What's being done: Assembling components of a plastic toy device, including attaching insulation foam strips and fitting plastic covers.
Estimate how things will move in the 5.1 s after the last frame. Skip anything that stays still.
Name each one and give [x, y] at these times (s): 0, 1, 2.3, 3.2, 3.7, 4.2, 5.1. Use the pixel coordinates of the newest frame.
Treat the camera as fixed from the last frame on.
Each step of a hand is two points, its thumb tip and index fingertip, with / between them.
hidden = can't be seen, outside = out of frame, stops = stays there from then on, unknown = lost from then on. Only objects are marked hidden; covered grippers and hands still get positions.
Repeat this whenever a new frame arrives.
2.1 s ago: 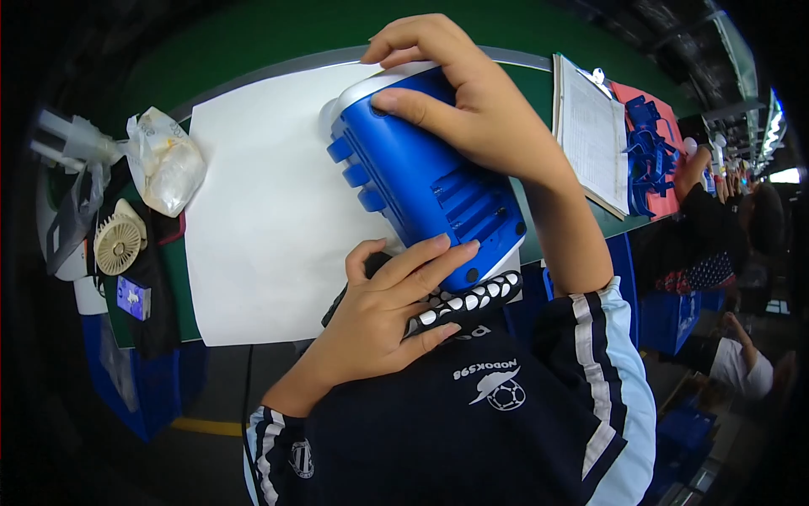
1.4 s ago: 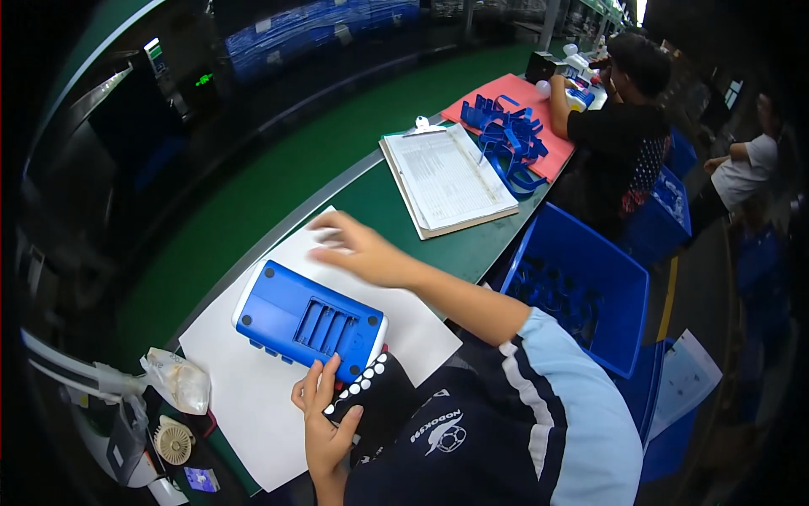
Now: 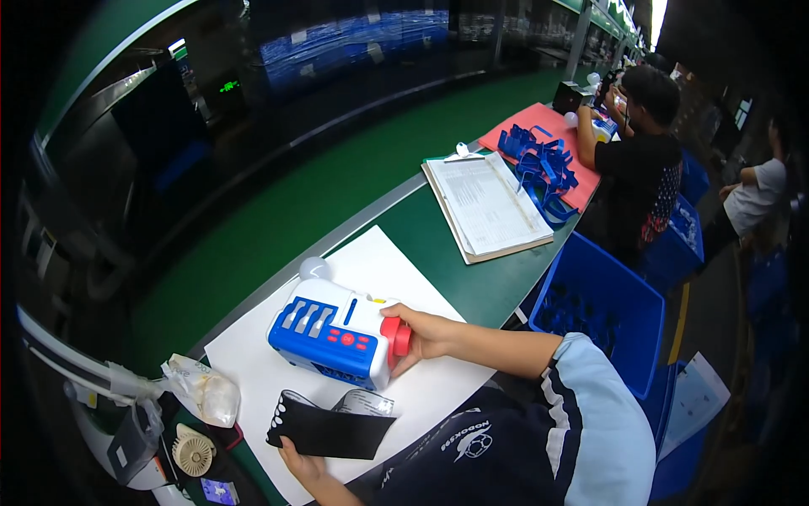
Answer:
blue and white plastic toy device: [339, 331] [271, 184] hidden hidden hidden [369, 192] [369, 192]
black adhesive foam pad sheet: [331, 428] [326, 406] [351, 350] stops
left hand: [279, 436]/[283, 415] [300, 418]/[288, 403] [314, 316]/[306, 311] [312, 316]/[307, 313] unknown
right hand: [382, 308]/[376, 326] [290, 210]/[315, 173] [324, 301]/[332, 300] [322, 300]/[323, 296] [324, 300]/[323, 296] [324, 301]/[324, 297] [331, 282]/[324, 298]

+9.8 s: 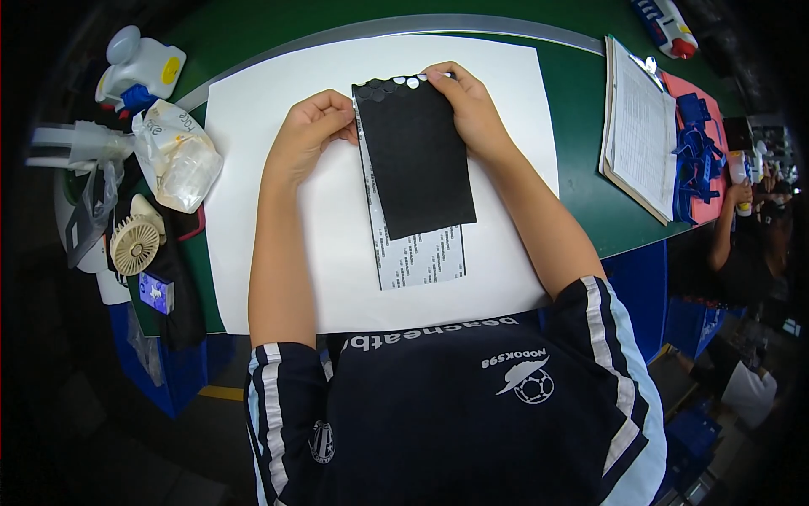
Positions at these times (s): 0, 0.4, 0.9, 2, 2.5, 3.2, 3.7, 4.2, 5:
blue and white plastic toy device: [140, 73] [140, 73] [140, 73] [140, 73] [124, 62] [89, 78] outside [385, 282] [365, 142]
black adhesive foam pad sheet: [413, 175] [413, 174] [415, 174] [419, 181] [417, 182] [421, 214] [503, 385] [460, 281] [433, 257]
left hand: [350, 108]/[354, 112] [351, 109]/[356, 113] [352, 110]/[359, 113] [390, 129]/[380, 111] [399, 118]/[380, 113] [414, 189]/[406, 169] [478, 391]/[489, 373] [435, 270]/[427, 248] [411, 247]/[389, 206]
right hand: [431, 74]/[422, 77] [433, 75]/[422, 77] [434, 76]/[424, 77] [305, 49]/outside [223, 42]/outside outside [344, 140]/[409, 40] [265, 15]/[316, 3] [491, 256]/[524, 214]

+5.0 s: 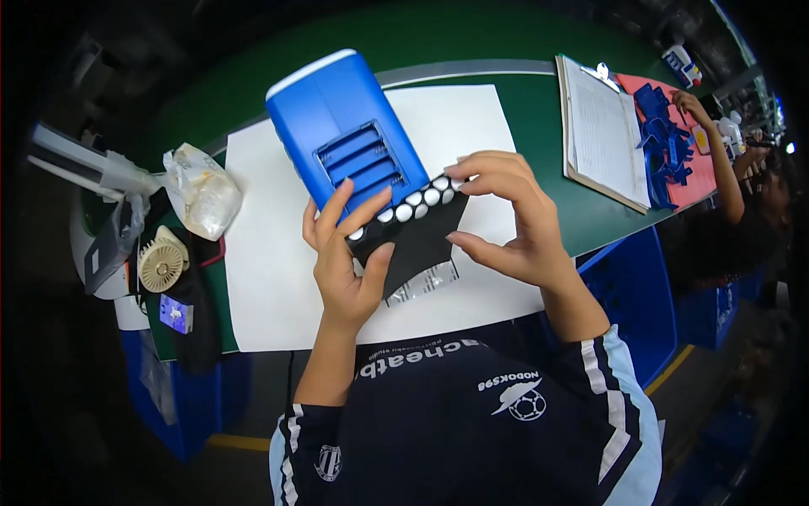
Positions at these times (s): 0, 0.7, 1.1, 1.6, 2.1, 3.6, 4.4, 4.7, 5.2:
blue and white plastic toy device: [348, 137] [366, 144] [367, 148] [368, 150] [364, 151] [370, 151] [365, 147] stops
black adhesive foam pad sheet: [411, 240] [426, 271] [436, 266] [434, 265] hidden [435, 274] [434, 281] stops
left hand: [395, 239]/[376, 210] [432, 250]/[399, 258] [433, 259]/[403, 261] [433, 261]/[401, 263] unknown
right hand: [457, 235]/[465, 188] [443, 251]/[448, 231] [456, 196]/[455, 190] [451, 193]/[452, 190] [451, 194]/[452, 190] [447, 241]/[460, 221] [413, 223]/[415, 210] [414, 219]/[414, 208] [407, 218]/[410, 208]

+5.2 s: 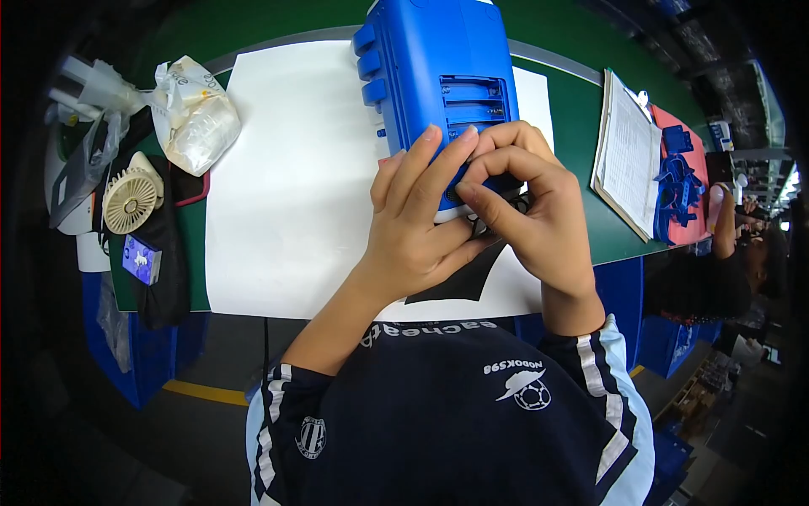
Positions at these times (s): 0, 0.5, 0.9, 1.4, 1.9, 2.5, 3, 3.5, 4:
blue and white plastic toy device: [441, 99] [439, 98] [441, 100] [438, 102] [439, 98] [438, 103] [432, 92] stops
black adhesive foam pad sheet: [461, 269] [465, 270] [480, 264] [481, 261] [475, 250] [500, 233] [508, 231] stops
round black foam pad: hidden hidden [515, 172] hidden hidden [517, 186] stops
round black foam pad: [454, 194] [451, 190] [448, 190] [444, 202] [453, 212] [454, 215] [459, 218] stops
round black foam pad: hidden hidden hidden hidden hidden [485, 55] [417, 1] outside outside
left hand: [476, 236]/[464, 223] [485, 235]/[459, 226] [483, 241]/[452, 235] [478, 246]/[445, 240] [485, 249]/[457, 240] [485, 249]/[448, 248] [490, 249]/[447, 249] [489, 258]/[446, 252] [490, 258]/[448, 253]
right hand: [466, 198]/[472, 187] [470, 189]/[489, 168] [493, 233]/[504, 213] [485, 239]/[491, 219] [496, 241]/[498, 223] [490, 64]/[499, 43] outside outside outside

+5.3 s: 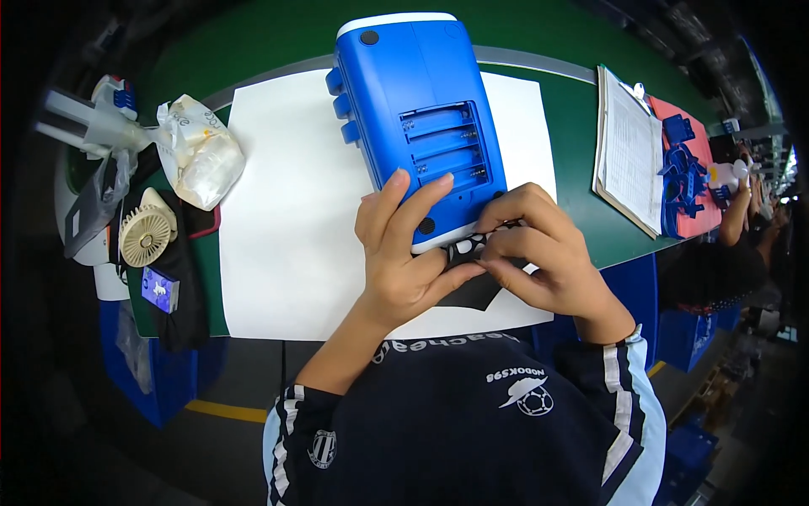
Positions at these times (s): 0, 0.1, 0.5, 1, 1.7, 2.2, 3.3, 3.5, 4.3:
blue and white plastic toy device: [417, 126] [417, 126] [421, 126] [420, 127] [420, 126] [418, 127] [314, 180] [306, 176] outside
black adhesive foam pad sheet: [475, 278] [479, 273] [493, 258] [492, 257] [492, 258] [491, 258] [371, 303] [357, 316] [365, 273]
round black foam pad: hidden hidden [481, 34] [457, 29] [457, 29] [454, 30] hidden hidden hidden
left hand: [478, 268]/[437, 266] [477, 269]/[434, 268] [479, 265]/[440, 267] [480, 267]/[438, 270] [483, 269]/[441, 269] [480, 268]/[440, 269] [301, 309]/[273, 228] [302, 323]/[272, 229] [305, 268]/[315, 241]
right hand: [489, 265]/[489, 251] [494, 264]/[496, 252] [495, 42]/[498, 31] [469, 22]/[466, 32] [465, 24]/[468, 31] [463, 24]/[462, 10] [424, 181]/[403, 224] [405, 173]/[365, 206] outside

